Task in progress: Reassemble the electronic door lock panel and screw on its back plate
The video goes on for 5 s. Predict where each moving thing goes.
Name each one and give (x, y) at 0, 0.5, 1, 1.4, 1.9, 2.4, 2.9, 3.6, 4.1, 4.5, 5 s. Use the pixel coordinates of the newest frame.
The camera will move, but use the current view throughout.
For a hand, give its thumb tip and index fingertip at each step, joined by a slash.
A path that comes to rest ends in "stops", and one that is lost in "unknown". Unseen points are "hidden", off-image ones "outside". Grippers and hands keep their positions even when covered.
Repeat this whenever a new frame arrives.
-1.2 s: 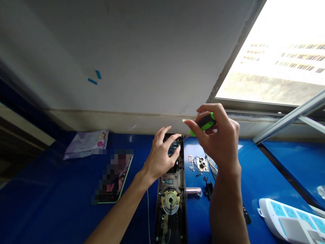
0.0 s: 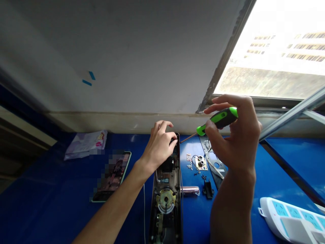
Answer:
green and black screwdriver: (213, 123) (213, 123) (212, 121) (199, 120) (196, 124) (200, 122) (249, 129) (243, 138) (230, 126) (173, 122) (167, 123)
left hand: (175, 139)/(177, 141) (176, 140)/(178, 142) (175, 137)/(175, 139) (173, 140)/(175, 140) (171, 142)/(176, 139) (172, 142)/(177, 138) (189, 141)/(191, 145) (192, 156)/(194, 163) (169, 136)/(173, 131) (160, 150)/(160, 136) (159, 152)/(159, 136)
right hand: (208, 126)/(211, 106) (208, 125)/(211, 105) (207, 124)/(210, 104) (198, 122)/(193, 107) (189, 119)/(187, 112) (198, 123)/(195, 103) (242, 128)/(253, 103) (240, 136)/(235, 121) (223, 127)/(229, 107) (166, 123)/(167, 103) (155, 118)/(163, 114)

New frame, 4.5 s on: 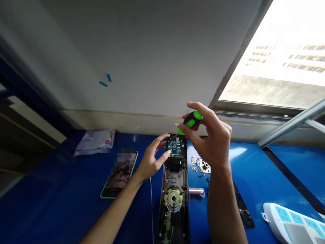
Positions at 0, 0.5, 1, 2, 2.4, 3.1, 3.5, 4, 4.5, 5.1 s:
green and black screwdriver: (189, 123) (181, 124) (183, 127) (180, 129) (179, 129) (184, 130) (185, 130) (184, 129) (221, 128) (264, 146)
left hand: (168, 150)/(169, 137) (168, 152)/(167, 137) (168, 153)/(164, 137) (168, 154)/(165, 137) (168, 154)/(166, 138) (168, 153)/(166, 138) (168, 153)/(165, 139) (168, 153)/(166, 139) (180, 149)/(180, 139) (196, 155)/(197, 159)
right hand: (182, 124)/(184, 107) (171, 119)/(179, 116) (180, 119)/(181, 116) (182, 127)/(174, 106) (180, 127)/(172, 110) (183, 127)/(175, 111) (184, 127)/(176, 112) (183, 128)/(175, 113) (214, 129)/(220, 108) (256, 143)/(255, 126)

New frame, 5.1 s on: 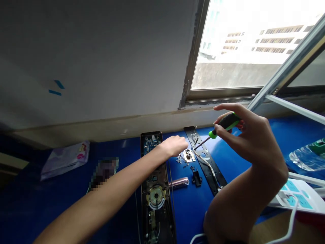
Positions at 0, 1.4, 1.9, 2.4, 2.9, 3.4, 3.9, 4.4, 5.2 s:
green and black screwdriver: (219, 128) (190, 128) (197, 149) (191, 136) (181, 173) (164, 173) (165, 179) stops
left hand: (176, 148)/(178, 153) (145, 163)/(139, 146) (147, 174)/(143, 156) (147, 177)/(141, 159) (139, 165)/(133, 148) (137, 153)/(134, 140) (140, 165)/(137, 148) stops
right hand: (216, 127)/(213, 110) (184, 128)/(181, 111) (193, 144)/(197, 131) (186, 131)/(197, 131) (175, 166)/(188, 173) (165, 174)/(171, 180) (162, 159)/(173, 164) (166, 146)/(171, 153) (165, 152)/(168, 158)

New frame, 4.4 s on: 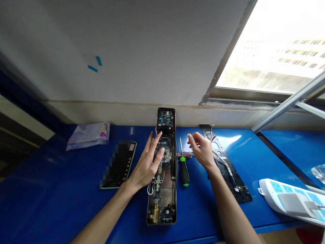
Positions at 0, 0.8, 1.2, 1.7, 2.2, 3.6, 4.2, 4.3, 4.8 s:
green and black screwdriver: (183, 167) (183, 167) (183, 167) (183, 167) (183, 167) (202, 137) (217, 117) (217, 117) (212, 124)
left hand: (163, 150)/(159, 133) (161, 150)/(158, 133) (153, 145)/(155, 137) (152, 145)/(154, 140) (154, 146)/(154, 139) (165, 155)/(160, 140) (177, 167)/(174, 150) (177, 167)/(175, 150) (188, 144)/(193, 139)
right hand: (188, 135)/(190, 144) (186, 142)/(187, 148) (186, 143)/(188, 149) (188, 143)/(188, 145) (186, 146)/(186, 148) (198, 136)/(203, 135) (210, 115)/(218, 110) (208, 114)/(215, 109) (204, 123)/(208, 120)

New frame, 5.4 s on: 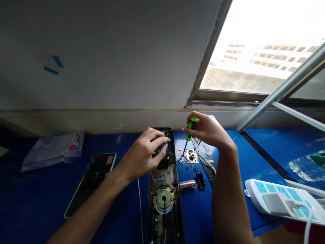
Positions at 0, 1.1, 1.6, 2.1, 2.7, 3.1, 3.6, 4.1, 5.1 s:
green and black screwdriver: (190, 131) (192, 130) (191, 131) (205, 120) (205, 113) (208, 112) (203, 112) (179, 101) (145, 107)
left hand: (166, 145)/(171, 142) (167, 147)/(172, 145) (167, 147)/(172, 145) (172, 155)/(175, 148) (172, 152)/(173, 151) (172, 151)/(173, 147) (171, 151)/(173, 148) (159, 140)/(164, 134) (154, 148)/(157, 129)
right hand: (184, 131)/(188, 127) (186, 129)/(191, 125) (185, 130)/(190, 125) (198, 111)/(204, 106) (201, 99)/(209, 94) (204, 100)/(213, 92) (200, 99)/(208, 94) (178, 113)/(192, 70) (155, 121)/(148, 82)

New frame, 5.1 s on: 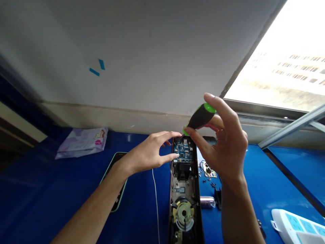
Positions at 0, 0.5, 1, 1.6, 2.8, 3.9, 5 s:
green and black screwdriver: (198, 119) (197, 119) (198, 118) (201, 124) (202, 121) (258, 119) (211, 141)
left hand: (178, 156)/(183, 135) (179, 157)/(183, 135) (180, 158)/(184, 134) (180, 159)/(185, 134) (180, 158)/(185, 134) (189, 154)/(193, 136) (200, 169)/(207, 160)
right hand: (192, 131)/(205, 94) (186, 128)/(202, 93) (196, 122)/(204, 95) (197, 122)/(205, 101) (205, 122)/(205, 98) (249, 118)/(271, 92) (206, 138)/(205, 130)

